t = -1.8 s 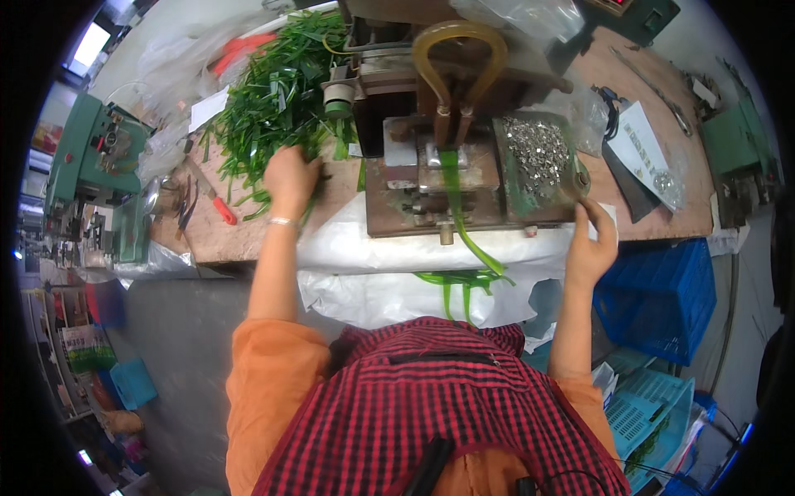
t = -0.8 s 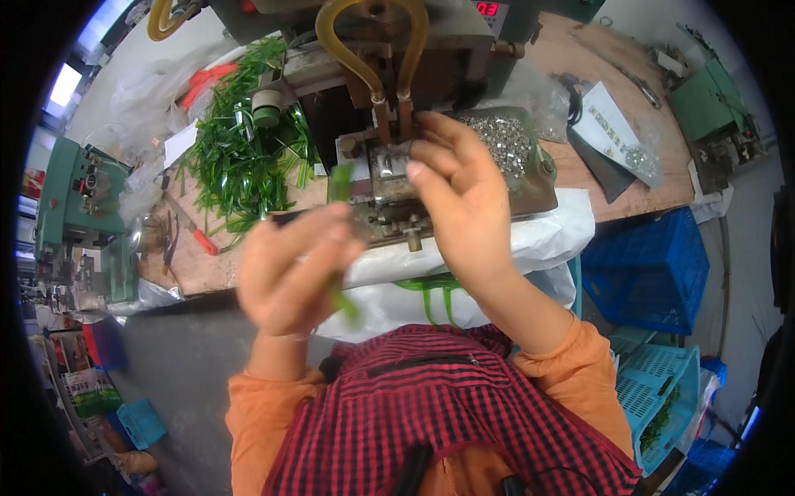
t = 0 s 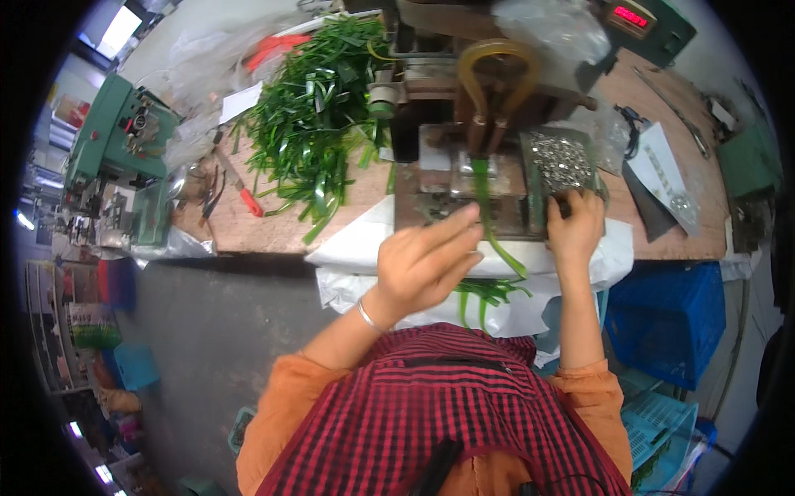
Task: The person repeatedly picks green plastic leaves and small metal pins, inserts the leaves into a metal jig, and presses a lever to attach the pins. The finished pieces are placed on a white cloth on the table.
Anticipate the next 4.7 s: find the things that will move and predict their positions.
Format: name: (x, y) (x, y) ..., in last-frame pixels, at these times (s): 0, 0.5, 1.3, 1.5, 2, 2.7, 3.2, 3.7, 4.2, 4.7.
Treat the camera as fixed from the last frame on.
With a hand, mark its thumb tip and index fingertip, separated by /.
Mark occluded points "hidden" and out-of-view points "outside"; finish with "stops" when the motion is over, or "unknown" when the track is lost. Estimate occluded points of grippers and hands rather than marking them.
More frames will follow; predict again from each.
green plastic leaf: (487, 226) (487, 226) (490, 214) (496, 246) hidden hidden hidden hidden hidden hidden
green plastic leaf: hidden hidden (334, 147) (355, 232) (484, 219) hidden hidden hidden hidden hidden
green plastic leaf: hidden hidden hidden hidden hidden (323, 142) (363, 86) (419, 221) (477, 222) (477, 228)
left hand: (469, 249)/(474, 234) (301, 136)/(304, 128) (337, 144)/(338, 137) (397, 198)/(392, 180) (480, 220)/(483, 212) (351, 132)/(354, 128) (393, 70)/(391, 68) (456, 215)/(459, 200) (487, 223)/(495, 215) (361, 120)/(353, 116)
right hand: (557, 201)/(563, 196) (570, 182)/(573, 173) (492, 143)/(501, 121) (485, 157)/(501, 121) (590, 186)/(599, 167) (576, 189)/(577, 182) (492, 146)/(508, 120) (496, 135)/(513, 127) (600, 166)/(597, 162) (582, 189)/(584, 179)

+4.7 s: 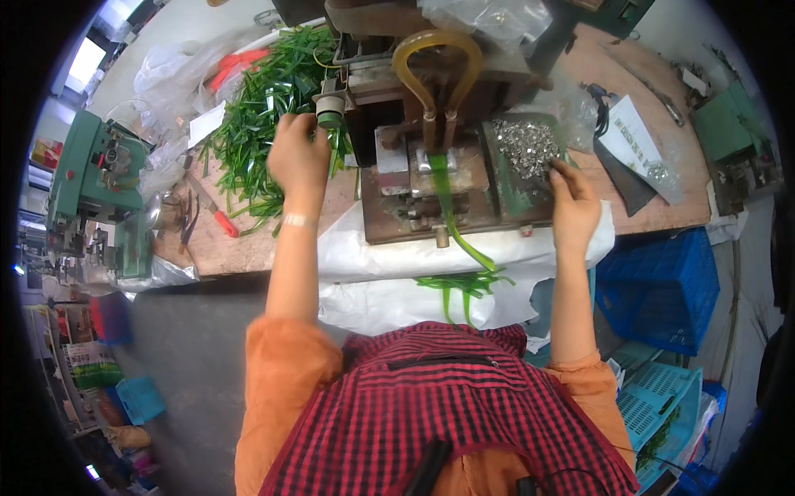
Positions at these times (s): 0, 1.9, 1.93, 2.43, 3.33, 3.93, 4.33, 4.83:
green plastic leaf: hidden hidden hidden hidden (311, 172) (309, 241) (451, 217) (452, 224)
left hand: (322, 131)/(314, 127) (455, 212)/(454, 209) (455, 213)/(454, 208) (368, 265)/(376, 258) (311, 149)/(311, 152) (321, 214)/(328, 190) (452, 210)/(456, 206) (405, 266)/(405, 250)
right hand: (552, 173)/(552, 162) (563, 157)/(577, 139) (566, 166)/(575, 150) (545, 191)/(550, 189) (527, 180)/(541, 156) (440, 155)/(469, 112) (566, 166)/(579, 146) (537, 188)/(543, 190)

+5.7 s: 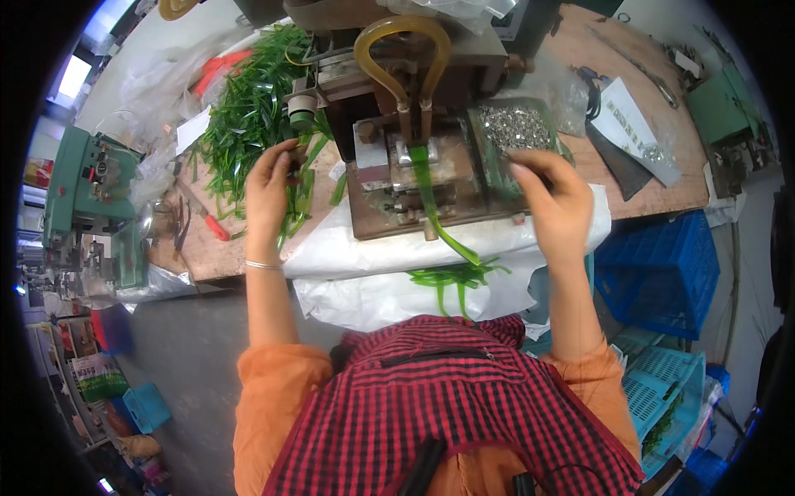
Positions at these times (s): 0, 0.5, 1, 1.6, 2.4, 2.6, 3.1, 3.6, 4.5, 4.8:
green plastic leaf: (302, 167) (256, 179) (432, 210) (432, 214) (432, 214) (432, 214) hidden hidden hidden hidden
green plastic leaf: hidden hidden hidden hidden (298, 161) (309, 189) (396, 222) (429, 213) stops
left hand: (290, 155)/(291, 139) (260, 170)/(256, 159) (438, 204)/(438, 203) (261, 218)/(252, 215) (282, 157)/(286, 150) (305, 177)/(308, 183) (415, 228)/(403, 216) (434, 209)/(435, 204) (287, 163)/(277, 164) (291, 136)/(287, 133)
right hand: (516, 173)/(517, 155) (420, 131)/(438, 98) (559, 149)/(574, 128) (546, 167)/(549, 159) (506, 159)/(508, 140) (432, 134)/(447, 110) (428, 168)/(450, 102) (523, 175)/(532, 169) (573, 197)/(575, 186) (497, 151)/(507, 126)

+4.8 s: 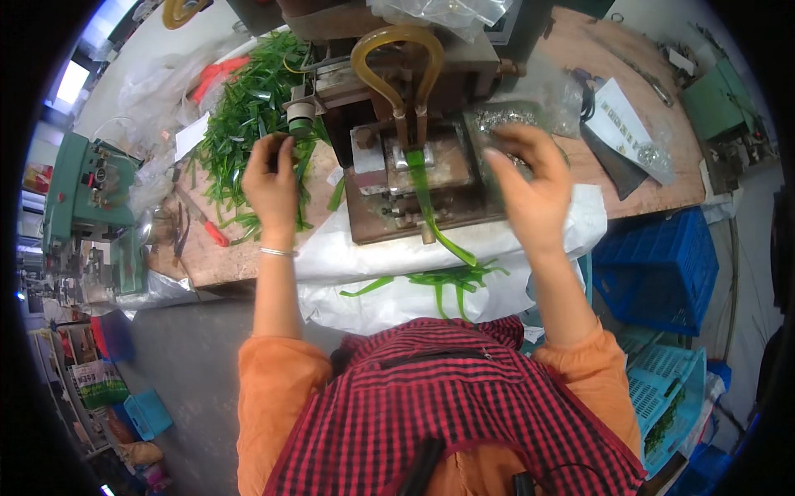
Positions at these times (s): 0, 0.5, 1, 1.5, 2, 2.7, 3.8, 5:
green plastic leaf: hidden (277, 222) (425, 213) (430, 219) (430, 219) (424, 207) hidden hidden
green plastic leaf: hidden hidden hidden hidden hidden (272, 168) (426, 220) (426, 220)
left hand: (289, 142)/(285, 140) (286, 215)/(274, 201) (434, 209)/(432, 204) (304, 234)/(305, 226) (286, 168)/(278, 168) (276, 164)/(276, 157) (279, 229)/(274, 224) (290, 173)/(289, 170)
right hand: (491, 154)/(501, 129) (418, 141)/(436, 103) (533, 159)/(537, 140) (517, 166)/(526, 168) (555, 181)/(558, 173) (416, 138)/(432, 107) (518, 161)/(522, 154) (428, 140)/(441, 112)

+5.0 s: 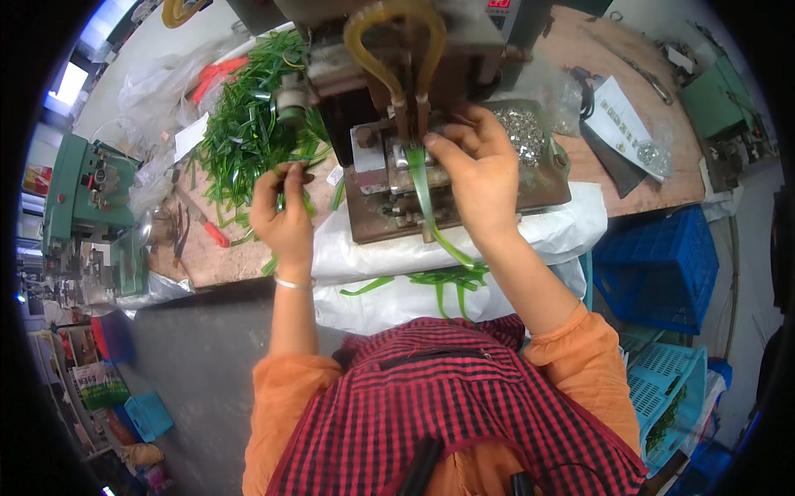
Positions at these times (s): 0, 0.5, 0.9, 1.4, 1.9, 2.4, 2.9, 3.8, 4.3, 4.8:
green plastic leaf: (296, 174) (428, 215) (428, 215) (429, 214) (429, 216) (430, 214) (429, 213) hidden hidden hidden
green plastic leaf: hidden hidden hidden hidden hidden hidden hidden (271, 132) (264, 107) (430, 214)
left hand: (293, 170)/(292, 168) (441, 215)/(440, 207) (438, 211)/(435, 207) (443, 211)/(439, 205) (443, 213)/(440, 206) (444, 214)/(439, 207) (443, 214)/(437, 204) (281, 126)/(281, 126) (260, 105)/(272, 102) (428, 214)/(441, 206)
right hand: (431, 139)/(445, 111) (524, 124)/(541, 94) (527, 175)/(532, 167) (528, 153)/(533, 147) (526, 156)/(528, 146) (535, 154)/(537, 144) (537, 154)/(537, 145) (470, 159)/(481, 134) (415, 138)/(431, 111) (519, 179)/(511, 159)

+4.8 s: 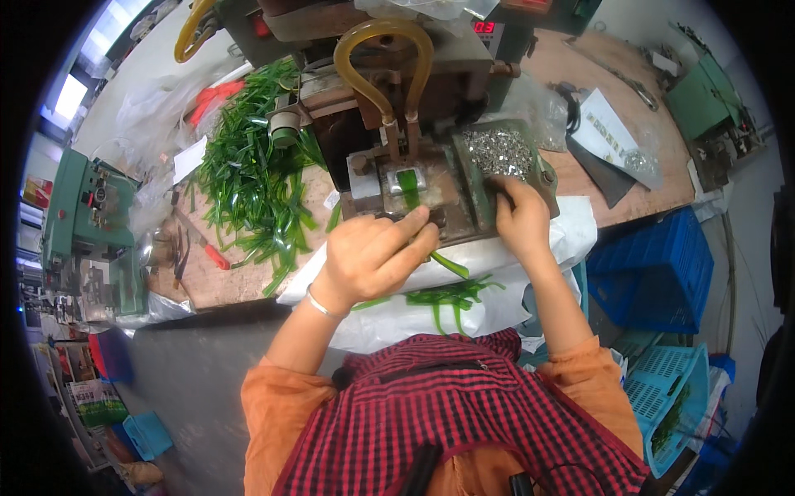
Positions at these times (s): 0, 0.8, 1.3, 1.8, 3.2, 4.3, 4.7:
green plastic leaf: hidden hidden hidden (293, 191) (423, 237) (423, 237) hidden
green plastic leaf: hidden hidden hidden hidden hidden (300, 199) (379, 257)
left hand: (419, 235)/(431, 227) (313, 281)/(306, 272) (289, 201)/(292, 185) (290, 189)/(287, 183) (348, 267)/(339, 262) (290, 191)/(287, 188) (393, 251)/(380, 238)
right hand: (506, 194)/(498, 176) (509, 182)/(514, 175) (527, 192)/(530, 183) (436, 158)/(443, 128) (505, 177)/(507, 168) (419, 160)/(431, 134) (420, 180)/(431, 127)

